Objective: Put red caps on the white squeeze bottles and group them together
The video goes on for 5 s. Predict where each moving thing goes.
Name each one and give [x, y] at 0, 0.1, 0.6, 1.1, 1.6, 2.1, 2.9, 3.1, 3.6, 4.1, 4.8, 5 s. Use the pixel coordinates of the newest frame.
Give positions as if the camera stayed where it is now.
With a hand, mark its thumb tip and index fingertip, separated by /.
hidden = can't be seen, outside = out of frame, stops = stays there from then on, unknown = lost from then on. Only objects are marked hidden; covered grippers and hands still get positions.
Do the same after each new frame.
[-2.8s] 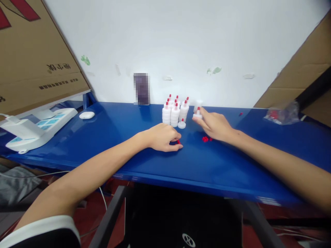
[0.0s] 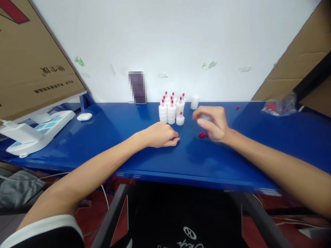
white nozzle lid: hidden hidden hidden [186, 128] [190, 129] [200, 113] [185, 109] [182, 111] [181, 115] stops
left hand: [177, 139]/[168, 142] [177, 139]/[168, 142] [177, 125]/[168, 133] [182, 131]/[176, 131] [185, 137]/[175, 136] [181, 139]/[168, 140] [181, 138]/[167, 140] [181, 138]/[167, 140] [181, 139]/[167, 139] [180, 137]/[168, 140] [183, 126]/[169, 132] [185, 119]/[172, 130]
right hand: [196, 120]/[194, 124] [193, 122]/[189, 121] [184, 119]/[192, 129] [176, 134]/[184, 132] [181, 130]/[183, 129] [198, 114]/[195, 111] [184, 115]/[183, 109] [183, 117]/[184, 111] [182, 117]/[184, 113] [184, 132]/[176, 124] [189, 126]/[188, 123] [183, 127]/[182, 123]

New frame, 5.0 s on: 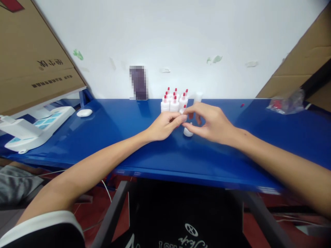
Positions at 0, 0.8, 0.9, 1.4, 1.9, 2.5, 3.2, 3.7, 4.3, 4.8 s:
left hand: [188, 116]/[175, 127] [186, 131]/[172, 130] [185, 132]/[173, 131] [184, 135]/[177, 133] [180, 128]/[183, 130] [181, 129]/[183, 131] [180, 130]/[183, 132] [181, 129]/[184, 131] [180, 129]/[184, 131] [182, 128]/[186, 129]
right hand: [187, 124]/[185, 120] [196, 114]/[194, 114] [195, 116]/[194, 116] [196, 111]/[199, 115] [193, 110]/[200, 118] [194, 121]/[188, 118] [194, 124]/[188, 126] [193, 125]/[186, 125] [196, 123]/[192, 125] [193, 124]/[194, 125]

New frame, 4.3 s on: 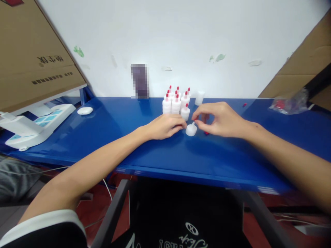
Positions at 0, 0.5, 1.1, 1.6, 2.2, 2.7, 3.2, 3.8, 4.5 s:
white nozzle lid: [191, 128] [192, 128] [191, 129] [191, 119] [197, 97] [188, 100] [186, 106] stops
white nozzle lid: hidden hidden hidden [187, 132] [187, 132] [187, 132] [187, 132] [191, 123] [189, 120]
left hand: [182, 128]/[186, 131] [184, 127]/[187, 128] [185, 124]/[189, 125] [185, 117]/[186, 119] [193, 126]/[196, 126] [190, 124]/[195, 122] [191, 128]/[192, 127] [191, 121]/[187, 118] [189, 113]/[180, 111]
right hand: [198, 122]/[194, 124] [195, 123]/[196, 124] [189, 122]/[199, 129] [193, 109]/[204, 121] [199, 86]/[209, 98] [191, 94]/[199, 102] [189, 99]/[198, 108] [187, 128]/[191, 127] [188, 123]/[191, 128]

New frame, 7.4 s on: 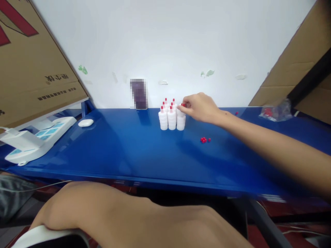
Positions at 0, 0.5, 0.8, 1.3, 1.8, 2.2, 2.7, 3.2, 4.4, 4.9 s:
stack of white nozzle lids: [194, 108] [194, 108] [194, 108] [194, 108] [195, 108] [207, 112] [208, 116] [205, 119] [187, 142] [188, 140]
right hand: [178, 107]/[183, 111] [178, 109]/[184, 114] [177, 108]/[185, 113] [205, 100]/[205, 105] [194, 103]/[196, 107] [205, 110]/[203, 115] [205, 112]/[204, 118] [202, 115]/[201, 120] [177, 135]/[187, 147] [181, 129]/[187, 144]

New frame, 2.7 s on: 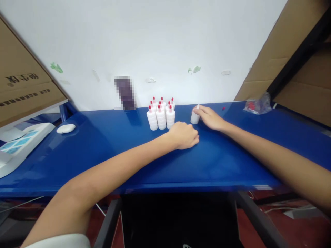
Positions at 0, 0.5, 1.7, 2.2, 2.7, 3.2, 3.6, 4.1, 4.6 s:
stack of white nozzle lids: [195, 115] [193, 118] [176, 142] [176, 141] [181, 141] [185, 142] [181, 144] hidden hidden
white nozzle lid: hidden hidden hidden [174, 139] [158, 137] hidden hidden hidden hidden
left hand: [199, 137]/[190, 139] [180, 145]/[168, 148] [176, 141]/[171, 142] [176, 136]/[166, 143] [163, 135]/[147, 136] [178, 140]/[164, 140] [181, 147]/[170, 141] [183, 148]/[169, 143] [178, 141]/[167, 141]
right hand: [194, 110]/[193, 116] [191, 113]/[191, 118] [166, 137]/[177, 147] [170, 130]/[178, 144] [170, 131]/[176, 144] [170, 151]/[183, 142] [169, 145]/[177, 149] [172, 145]/[182, 148] [170, 138]/[176, 141]

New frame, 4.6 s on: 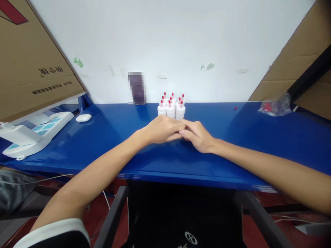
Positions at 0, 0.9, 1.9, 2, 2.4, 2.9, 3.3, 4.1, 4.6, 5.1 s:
stack of white nozzle lids: hidden [187, 133] [186, 134] [185, 136] hidden hidden hidden [190, 140] [184, 143] [185, 140]
white nozzle lid: hidden hidden hidden hidden hidden hidden hidden [187, 134] [177, 127] [166, 128]
left hand: [187, 135]/[175, 135] [169, 108]/[155, 119] [189, 139]/[175, 133] [191, 142]/[178, 133] [191, 139]/[179, 133] [189, 138]/[177, 134] [191, 142]/[177, 137] [190, 139]/[182, 140] [181, 120]/[169, 130] [170, 111]/[153, 118]
right hand: [179, 131]/[185, 136] [180, 124]/[178, 128] [179, 139]/[175, 123] [178, 141]/[174, 123] [178, 135]/[174, 122] [178, 137]/[171, 120] [180, 135]/[170, 117] [183, 133]/[174, 119] [174, 137]/[172, 128] [179, 147]/[186, 141]

